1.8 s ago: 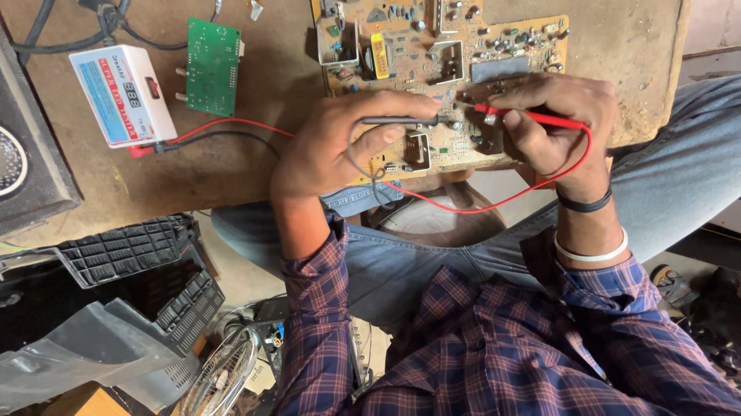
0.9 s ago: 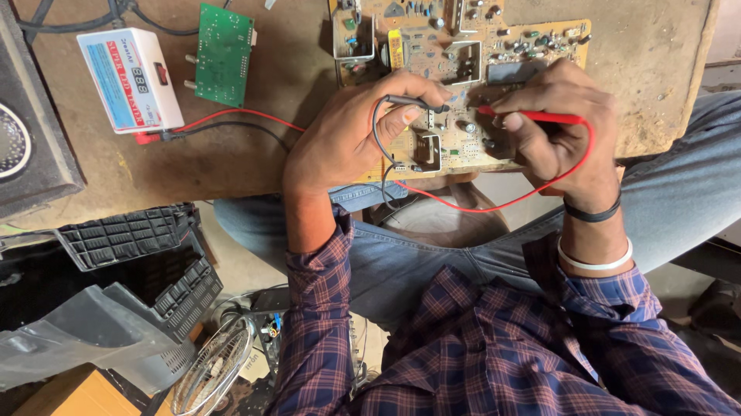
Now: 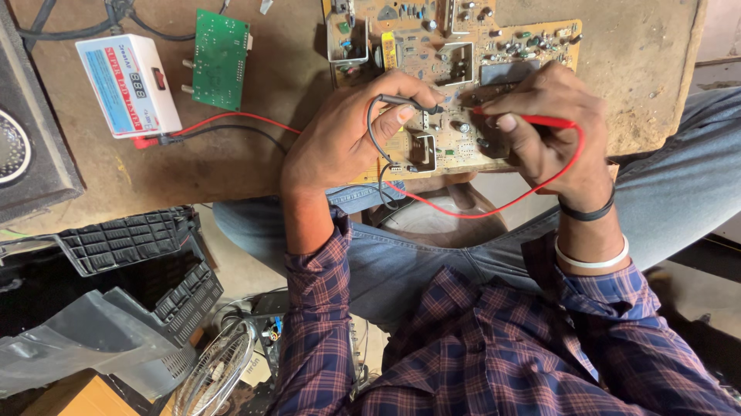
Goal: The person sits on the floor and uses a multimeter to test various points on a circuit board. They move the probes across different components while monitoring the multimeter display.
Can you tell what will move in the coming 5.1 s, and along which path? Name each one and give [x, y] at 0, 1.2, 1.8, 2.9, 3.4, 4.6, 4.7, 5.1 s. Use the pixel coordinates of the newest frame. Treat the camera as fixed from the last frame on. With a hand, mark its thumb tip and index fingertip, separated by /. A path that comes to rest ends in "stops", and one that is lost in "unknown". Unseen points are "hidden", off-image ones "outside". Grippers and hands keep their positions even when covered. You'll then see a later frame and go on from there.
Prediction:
red test probe: [524, 118] [523, 120] [522, 121] [575, 104] [574, 104] [593, 91] stops
black test probe: [409, 103] [410, 103] [409, 103] [408, 105] [406, 106] [400, 136] [401, 138] [404, 148]
left hand: [413, 110]/[426, 99] [413, 110]/[426, 99] [416, 110]/[426, 99] [412, 114]/[422, 104] [408, 111]/[419, 104] [418, 156]/[416, 141] [419, 161]/[420, 144] [422, 169]/[428, 149]
right hand: [493, 115]/[492, 112] [491, 112]/[491, 110] [492, 114]/[490, 110] [554, 96]/[541, 96] [553, 93]/[541, 96] [573, 83]/[560, 82] [571, 81]/[560, 82] [567, 81]/[556, 85]

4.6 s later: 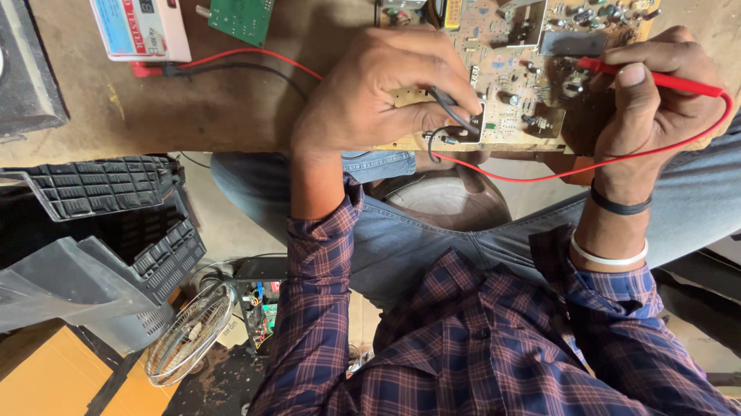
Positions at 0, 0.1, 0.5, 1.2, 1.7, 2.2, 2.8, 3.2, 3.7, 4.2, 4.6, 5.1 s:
red test probe: [651, 77] [651, 78] [648, 79] [643, 81] [642, 81] [638, 84] [603, 93] [623, 84] [680, 77] [677, 73] [700, 64] [679, 104]
black test probe: [445, 99] [445, 102] [447, 113] [436, 126] [455, 124] [450, 115] [447, 110] [447, 108] [443, 108] stops
left hand: [461, 125]/[461, 107] [461, 130]/[465, 111] [463, 140]/[475, 117] [458, 154]/[470, 131] [468, 155]/[499, 127] [478, 144]/[510, 131] [478, 138]/[504, 129] [478, 136]/[505, 124] [475, 138]/[502, 126] [477, 138]/[500, 126] [476, 136]/[499, 124] [475, 133]/[497, 125]
right hand: [632, 65]/[613, 64] [631, 62]/[613, 64] [628, 62]/[609, 66] [624, 65]/[604, 69] [623, 66]/[602, 69] [619, 68]/[600, 72] [584, 76]/[575, 78] [612, 65]/[600, 66] [683, 59]/[647, 71] [679, 57]/[644, 66] [695, 43]/[662, 53] [670, 87]/[666, 82]

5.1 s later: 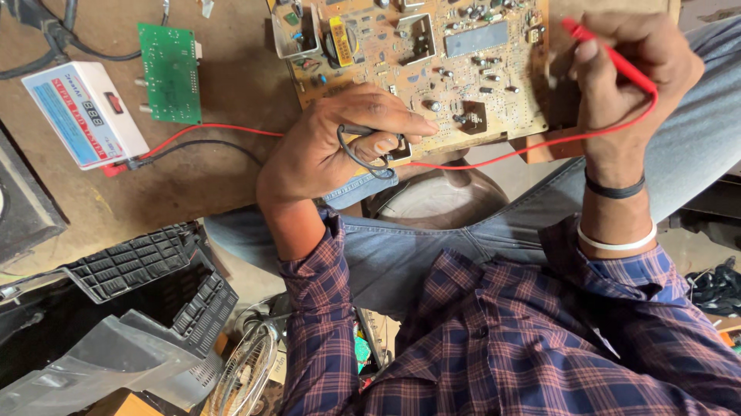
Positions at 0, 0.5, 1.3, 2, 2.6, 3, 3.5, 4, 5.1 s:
red test probe: [610, 55] [599, 92] [569, 65] [586, 24] [541, 52] [579, 36] [581, 42] [606, 53] [596, 40]
right hand: [594, 43]/[592, 38] [590, 72]/[570, 81] [552, 59]/[549, 49] [572, 44]/[562, 46] [524, 45]/[539, 43] [560, 32]/[554, 37] [570, 38]/[566, 36] [604, 42]/[585, 43] [596, 39]/[575, 35]

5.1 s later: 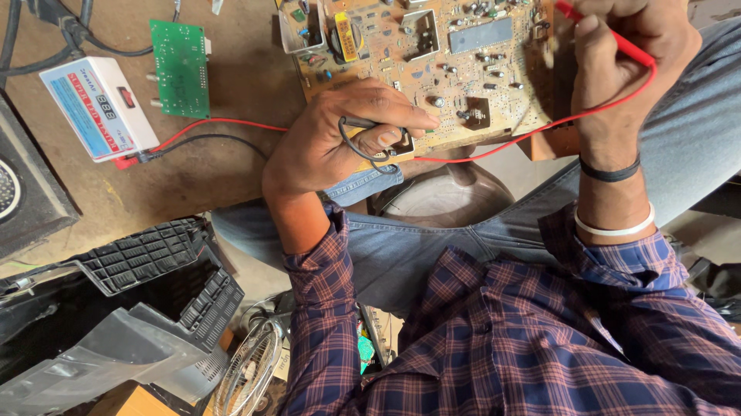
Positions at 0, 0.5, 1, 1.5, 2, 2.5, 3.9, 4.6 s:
red test probe: [607, 36] [601, 31] [597, 30] [602, 29] [608, 34] [607, 34] [578, 78] [572, 89]
right hand: [606, 34]/[585, 31] [581, 21]/[578, 21] [577, 15]/[583, 22] [584, 15]/[585, 22] [591, 28]/[591, 29] [589, 24]/[588, 28] [565, 74]/[553, 72] [557, 75]/[549, 78]

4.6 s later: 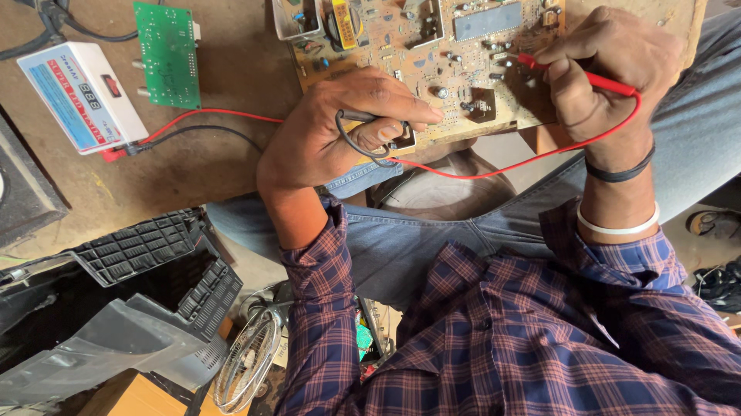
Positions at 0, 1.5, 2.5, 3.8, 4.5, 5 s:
red test probe: [579, 76] [584, 64] [588, 75] [621, 72] [603, 80] [594, 65]
right hand: [563, 62]/[555, 65] [573, 47]/[555, 57] [571, 64]/[558, 74] [604, 43]/[573, 65] [589, 55]/[565, 74] [584, 58]/[564, 53]

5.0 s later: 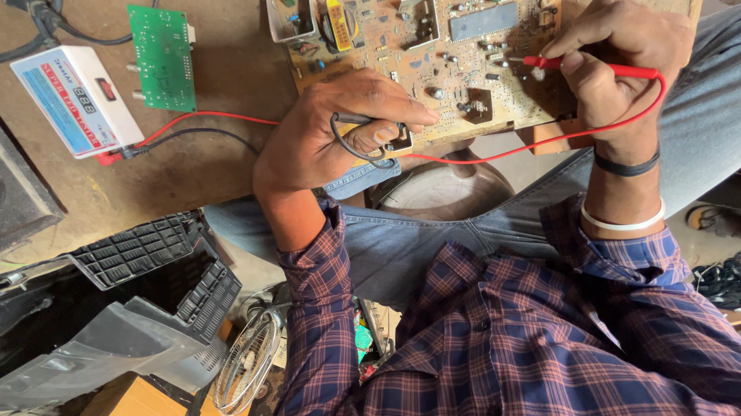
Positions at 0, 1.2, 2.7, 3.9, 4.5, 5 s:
right hand: [581, 60]/[561, 55] [576, 62]/[557, 52] [600, 47]/[564, 50] [596, 47]/[557, 46] [596, 55]/[552, 49] [595, 46]/[557, 47]

